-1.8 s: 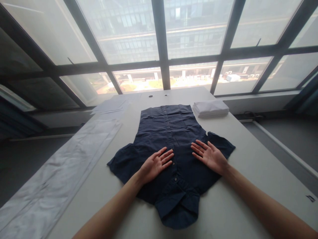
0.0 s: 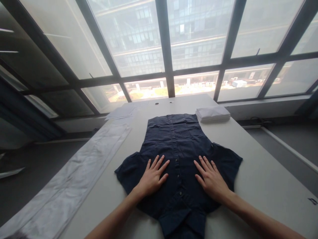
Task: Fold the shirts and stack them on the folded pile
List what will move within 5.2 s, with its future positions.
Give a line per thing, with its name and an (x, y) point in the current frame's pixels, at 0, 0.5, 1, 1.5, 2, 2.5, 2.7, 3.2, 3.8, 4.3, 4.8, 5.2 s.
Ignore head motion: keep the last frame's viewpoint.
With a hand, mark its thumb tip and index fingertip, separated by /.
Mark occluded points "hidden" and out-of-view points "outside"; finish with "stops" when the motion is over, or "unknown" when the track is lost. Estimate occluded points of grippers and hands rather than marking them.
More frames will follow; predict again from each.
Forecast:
navy short-sleeved button-up shirt: (177, 165) (177, 167) (178, 166) (178, 166) (178, 166) (178, 166) (178, 166) (178, 165) (178, 168) (177, 179) stops
left hand: (167, 175)/(169, 161) (174, 151)/(176, 144) unknown
right hand: (196, 176)/(193, 162) (181, 146)/(174, 150) (209, 127)/(203, 124) (203, 136)/(196, 135) (212, 135)/(205, 132) (213, 135)/(205, 133) (212, 135)/(205, 133) (193, 144)/(190, 139) (190, 150)/(189, 142) (191, 160)/(189, 151) (179, 136)/(172, 137) (212, 128)/(204, 125)

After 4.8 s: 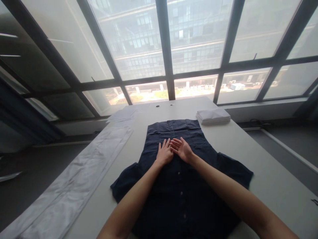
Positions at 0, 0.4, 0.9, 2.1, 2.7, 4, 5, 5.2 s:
navy short-sleeved button-up shirt: (180, 180) (180, 180) (180, 180) (180, 182) (179, 178) (179, 174) stops
left hand: (174, 149)/(175, 142) (175, 149)/(175, 140) (174, 138)/(177, 134) (167, 153)/(167, 144) (174, 137)/(174, 131) (174, 137)/(174, 131) (158, 125)/(163, 125) (149, 122)/(151, 120)
right hand: (181, 137)/(174, 138) (213, 129)/(205, 127) (193, 131)/(182, 130) (185, 149)/(185, 141) (185, 127)/(178, 126) (186, 123)/(180, 124) (194, 126)/(185, 123) (194, 126)/(185, 123)

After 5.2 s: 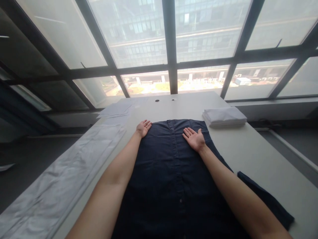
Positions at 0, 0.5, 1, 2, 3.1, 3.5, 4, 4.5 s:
navy short-sleeved button-up shirt: (179, 187) (181, 187) (180, 187) (182, 191) (180, 190) (180, 187) (180, 189) (181, 200)
left hand: (145, 121)/(148, 118) (165, 120)/(169, 120) (179, 142)/(178, 133) (180, 141)/(178, 133) (152, 126)/(157, 125) (151, 122)/(155, 121) (146, 125)/(147, 120) (148, 192)/(149, 173)
right hand: (200, 129)/(189, 125) (200, 129)/(189, 125) (194, 126)/(184, 125) (195, 116)/(187, 115) (201, 127)/(193, 125) (202, 127)/(193, 125) (200, 127)/(193, 125) (208, 170)/(204, 157)

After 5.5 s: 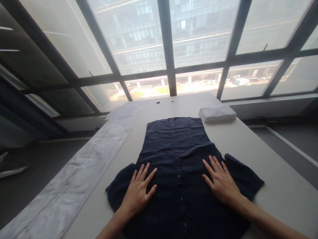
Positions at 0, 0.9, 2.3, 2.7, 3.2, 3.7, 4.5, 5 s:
navy short-sleeved button-up shirt: (179, 179) (176, 178) (176, 157) stops
left hand: (155, 185)/(156, 169) (152, 183)/(154, 168) (162, 134)/(159, 128) (165, 148)/(164, 140) (180, 155)/(179, 144) (186, 159)/(185, 148) unknown
right hand: (204, 175)/(203, 160) (202, 176)/(202, 163) (181, 130)/(184, 124) (184, 139)/(186, 132) (189, 143)/(189, 137) (229, 142)/(227, 139) (226, 141)/(220, 139) (217, 146)/(211, 144)

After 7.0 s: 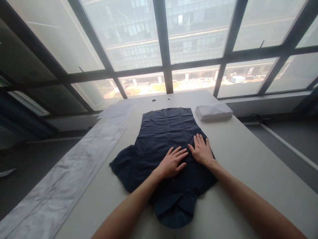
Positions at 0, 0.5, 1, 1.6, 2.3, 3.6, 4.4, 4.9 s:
right hand: (190, 144)/(195, 136) (207, 134)/(207, 128) (198, 142)/(197, 134) (194, 145)/(193, 136) (189, 150)/(187, 140) unknown

